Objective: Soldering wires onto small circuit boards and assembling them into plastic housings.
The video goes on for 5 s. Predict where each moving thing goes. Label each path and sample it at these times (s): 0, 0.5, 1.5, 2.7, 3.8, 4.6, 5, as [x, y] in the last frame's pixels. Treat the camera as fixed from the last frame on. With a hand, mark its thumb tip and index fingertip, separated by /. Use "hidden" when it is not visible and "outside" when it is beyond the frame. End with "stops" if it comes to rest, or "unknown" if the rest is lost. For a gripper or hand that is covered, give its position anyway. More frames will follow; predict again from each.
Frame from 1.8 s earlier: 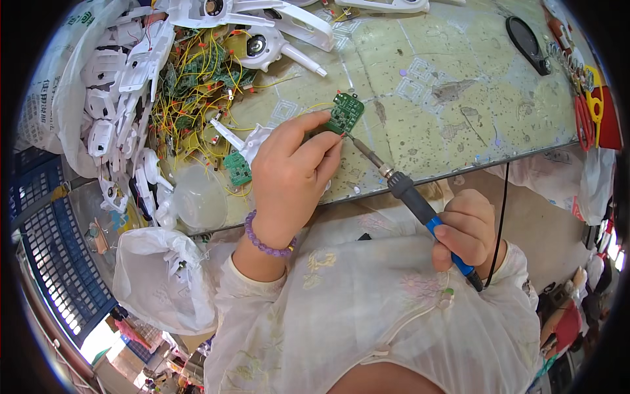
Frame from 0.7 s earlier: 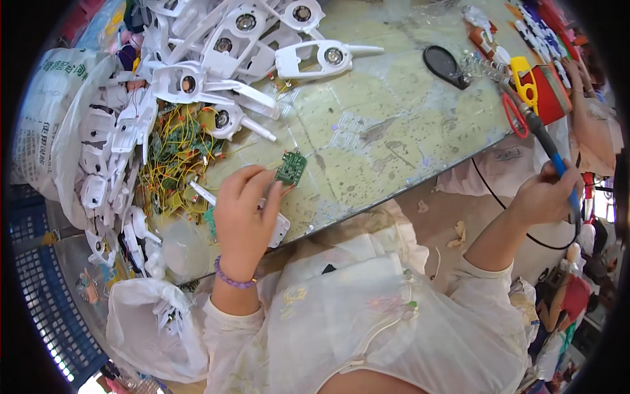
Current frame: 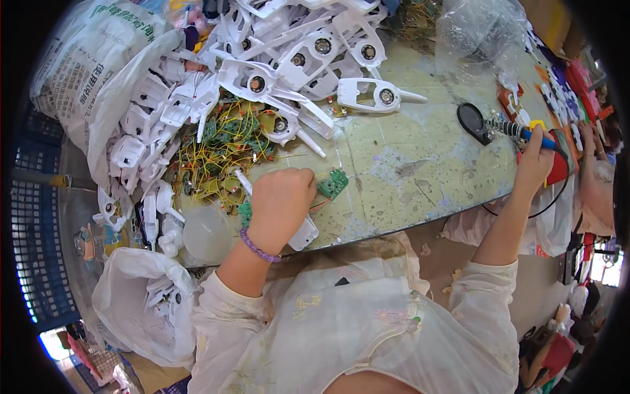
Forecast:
blue and black soldering iron: [527, 134] [525, 140] [525, 140] [525, 140] [548, 220] [419, 224] [418, 223]
small green circuit board with yellow wires: [333, 183] [333, 182] [331, 178] [354, 198] hidden hidden hidden
white front housing with speaker: [374, 95] [374, 95] [369, 183] stops
left hand: [308, 184]/[303, 186] [300, 187]/[300, 178] [329, 184]/[328, 169] [348, 198]/[350, 188] [355, 189]/[353, 188] [354, 190]/[353, 189] unknown
right hand: [535, 125]/[531, 131] [423, 132]/[429, 128] [403, 215]/[401, 208] [343, 239]/[342, 231] [559, 222]/[565, 224] [424, 251]/[436, 236] [422, 248]/[433, 236]

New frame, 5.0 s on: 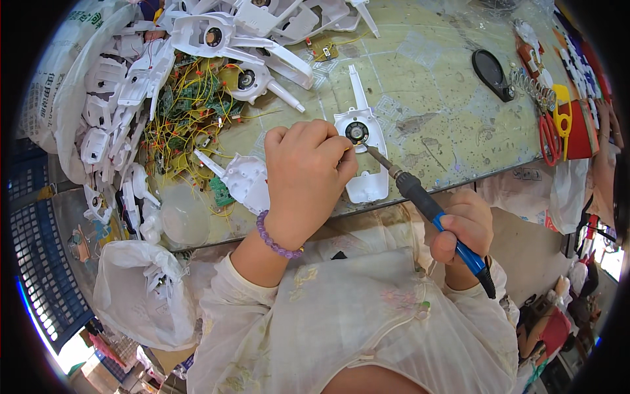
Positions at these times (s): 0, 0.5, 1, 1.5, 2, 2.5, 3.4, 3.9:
blue and black soldering iron: [426, 204] [424, 204] [428, 204] [433, 205] [453, 202] [453, 205] [442, 200] [435, 200]
right hand: [429, 230]/[444, 218] [428, 231]/[440, 218] [432, 231]/[445, 217] [448, 237]/[453, 216] [470, 233]/[474, 214] [470, 235]/[477, 213] [454, 229]/[462, 212] [442, 227]/[454, 213]

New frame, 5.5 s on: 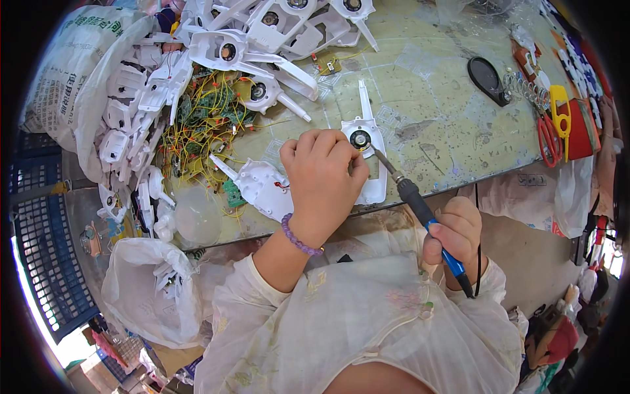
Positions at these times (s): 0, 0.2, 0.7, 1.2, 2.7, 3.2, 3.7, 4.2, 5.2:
blue and black soldering iron: [420, 210] [446, 206] [586, 190] [567, 112] [545, 100] stops
small green circuit board with yellow wires: [328, 166] [328, 166] [328, 166] [328, 166] [254, 173] hidden hidden hidden hidden
white front housing with speaker: [365, 153] [365, 153] [365, 153] [365, 153] [280, 172] [274, 171] [209, 225] [175, 280] hidden
white back housing with red and black wires: [264, 188] [264, 188] [264, 188] [264, 188] [261, 204] [251, 196] [188, 222] [172, 288] hidden
right hand: [426, 237]/[435, 228] [457, 244]/[466, 227] [597, 212]/[595, 207] [578, 103]/[572, 104] [278, 209]/[260, 191] [282, 204]/[276, 164] [257, 265]/[233, 207] [276, 249]/[258, 231] [289, 196]/[283, 154]

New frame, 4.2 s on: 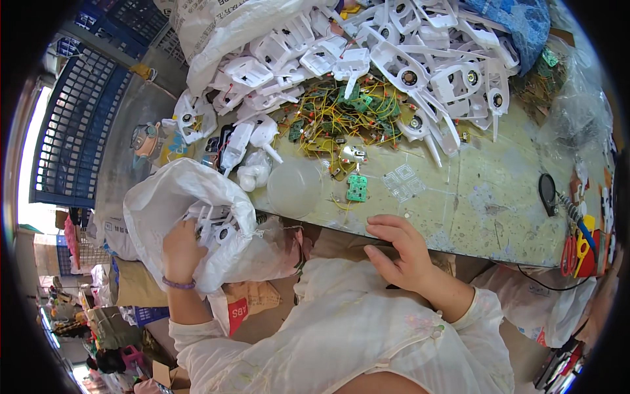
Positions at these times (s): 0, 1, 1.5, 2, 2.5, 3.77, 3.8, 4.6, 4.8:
small green circuit board with yellow wires: [356, 188] [356, 188] [356, 188] [356, 188] [363, 191] [423, 206] [428, 206] [442, 203] [440, 200]
white back housing with red and black wires: hidden [414, 135] [401, 199] [401, 192] [407, 212] stops
white front housing with speaker: [439, 123] [439, 123] [439, 123] [444, 127] [457, 217] [481, 181] stops
left hand: [196, 241]/[192, 218] [396, 182]/[390, 156] [393, 231]/[383, 179] [410, 249]/[425, 209] [367, 179]/[369, 168] [417, 224]/[435, 180] [416, 223]/[438, 180] [415, 189]/[408, 189] [422, 202]/[420, 195]
right hand: [368, 250]/[370, 228] [414, 213]/[415, 180] [419, 204]/[417, 188] [462, 145]/[464, 134] [468, 238]/[478, 217] [429, 230]/[447, 193] [431, 229]/[451, 192] [452, 207]/[454, 198] [452, 200]/[455, 189]

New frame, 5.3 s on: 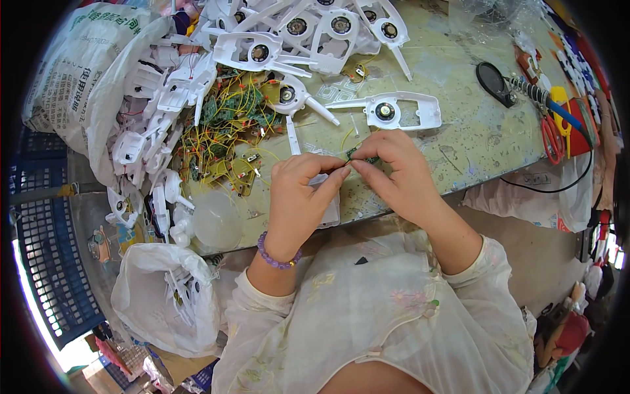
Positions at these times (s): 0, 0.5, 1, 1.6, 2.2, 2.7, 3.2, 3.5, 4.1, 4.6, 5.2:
blue and black soldering iron: [547, 101] [547, 101] [556, 108] [453, 228] [419, 223] [415, 221] [411, 223] [410, 226] [431, 218] [436, 216] [436, 212]
right hand: [361, 166]/[362, 154] [417, 142]/[425, 133] [580, 118]/[576, 123] [481, 276]/[489, 244] [422, 268]/[439, 243] [418, 266]/[436, 241] [415, 267]/[432, 243] [413, 271]/[430, 252] [434, 270]/[453, 245] [448, 259]/[464, 236] [449, 255]/[464, 233]

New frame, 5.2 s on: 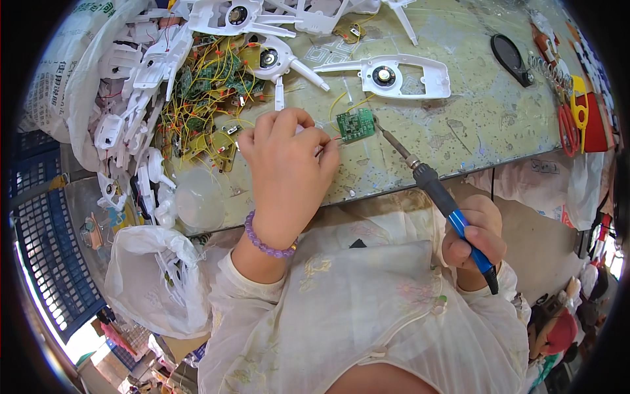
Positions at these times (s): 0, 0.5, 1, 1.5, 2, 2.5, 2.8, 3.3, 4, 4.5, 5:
blue and black soldering iron: [441, 199] [437, 203] [421, 207] [416, 207] [415, 207] [424, 211] [436, 205] [588, 184] [587, 94] stops
small green circuit board with yellow wires: [355, 125] [354, 126] [356, 125] [357, 125] [356, 125] [357, 125] [356, 125] [357, 125] [371, 123] [317, 126] [291, 151]
white back housing with red and black wires: [303, 138] [303, 138] [303, 138] [303, 138] [303, 138] [303, 138] [303, 138] [303, 138] [303, 138] [300, 147] [281, 167]
white front housing with speaker: [399, 77] [399, 77] [399, 77] [399, 77] [399, 77] [399, 77] [399, 77] [399, 77] [399, 77] [398, 76] [363, 136]
left hand: [328, 147]/[321, 148] [334, 144]/[331, 142] [339, 146]/[337, 143] [339, 145]/[338, 141] [339, 146]/[338, 142] [339, 146]/[338, 145] [338, 146]/[337, 143] [336, 145]/[335, 143] [365, 142]/[371, 108] [328, 151]/[313, 99] [297, 169]/[270, 116]
right hand: [452, 250]/[472, 227] [447, 254]/[469, 230] [425, 254]/[446, 233] [416, 252]/[437, 233] [415, 249]/[433, 230] [423, 262]/[444, 240] [437, 256]/[461, 235] [591, 225]/[591, 214] [584, 81]/[578, 84] [414, 115]/[406, 94] [333, 141]/[335, 99]

